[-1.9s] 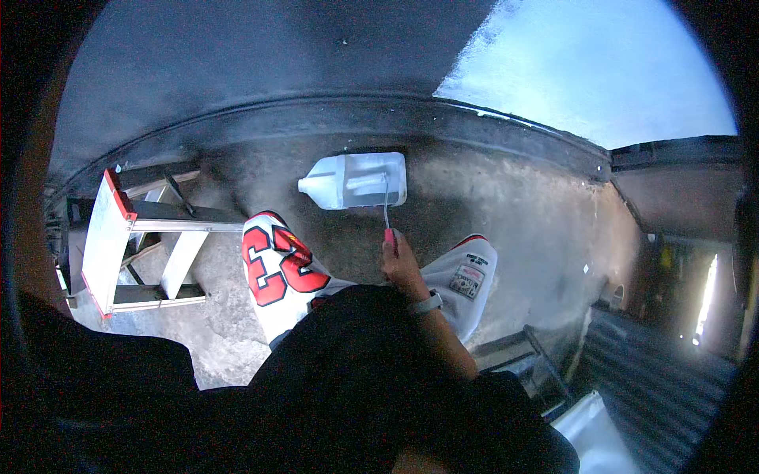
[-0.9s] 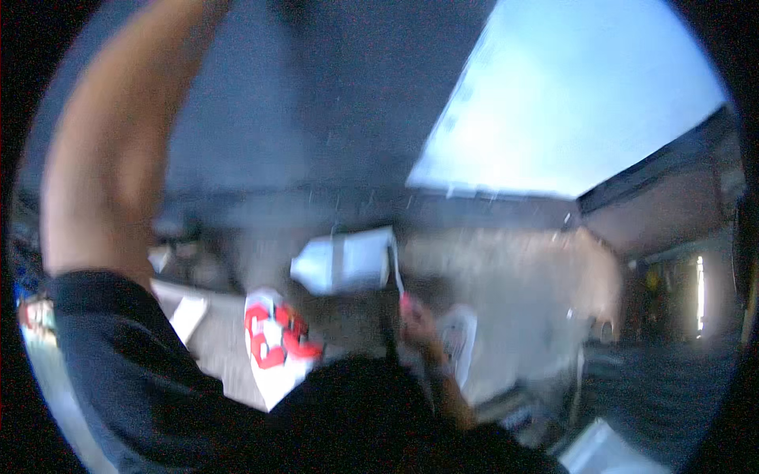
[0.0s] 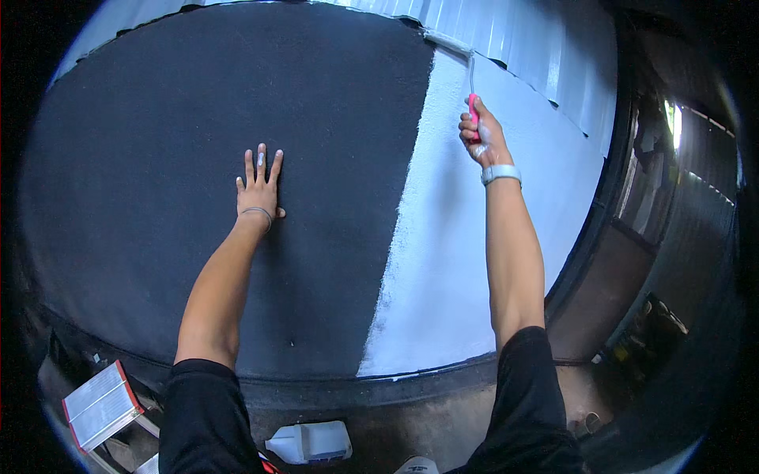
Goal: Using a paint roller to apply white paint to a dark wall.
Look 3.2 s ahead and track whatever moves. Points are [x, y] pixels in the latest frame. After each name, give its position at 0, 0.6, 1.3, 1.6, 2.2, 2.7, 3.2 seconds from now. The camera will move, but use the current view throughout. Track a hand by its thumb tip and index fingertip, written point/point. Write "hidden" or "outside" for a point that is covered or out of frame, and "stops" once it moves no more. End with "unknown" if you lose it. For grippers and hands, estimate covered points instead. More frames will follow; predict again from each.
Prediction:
paint roller with pink handle: [471, 77] [469, 111] [439, 198] [417, 275] [422, 271] [430, 278] [397, 360]
right hand: [476, 95]/[466, 101] [469, 136]/[457, 143] [434, 243]/[442, 228] [411, 319]/[421, 302] [418, 314]/[427, 297] [421, 321]/[430, 304] [398, 388]/[403, 374]

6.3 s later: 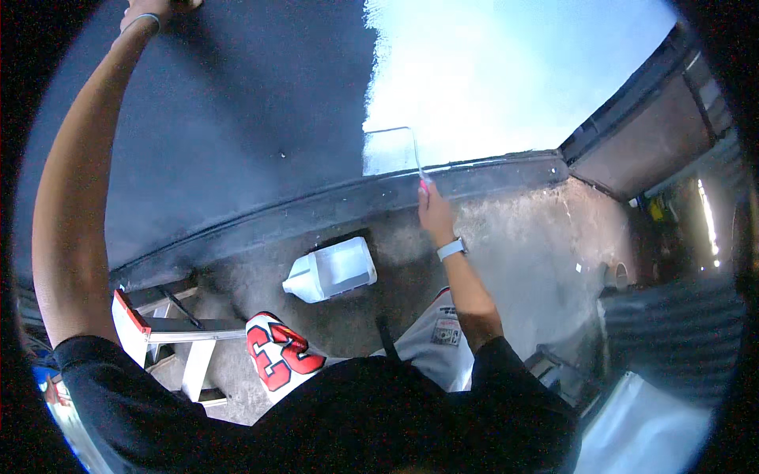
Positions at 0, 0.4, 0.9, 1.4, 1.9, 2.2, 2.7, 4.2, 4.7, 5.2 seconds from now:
paint roller with pink handle: [416, 154] [414, 153] [402, 179] [425, 107] outside hidden hidden [403, 180] [396, 185] [399, 187]
right hand: [421, 188]/[424, 173] [417, 190]/[421, 174] [407, 207]/[409, 196] [429, 154]/[436, 132] [446, 38]/[461, 14] outside unknown

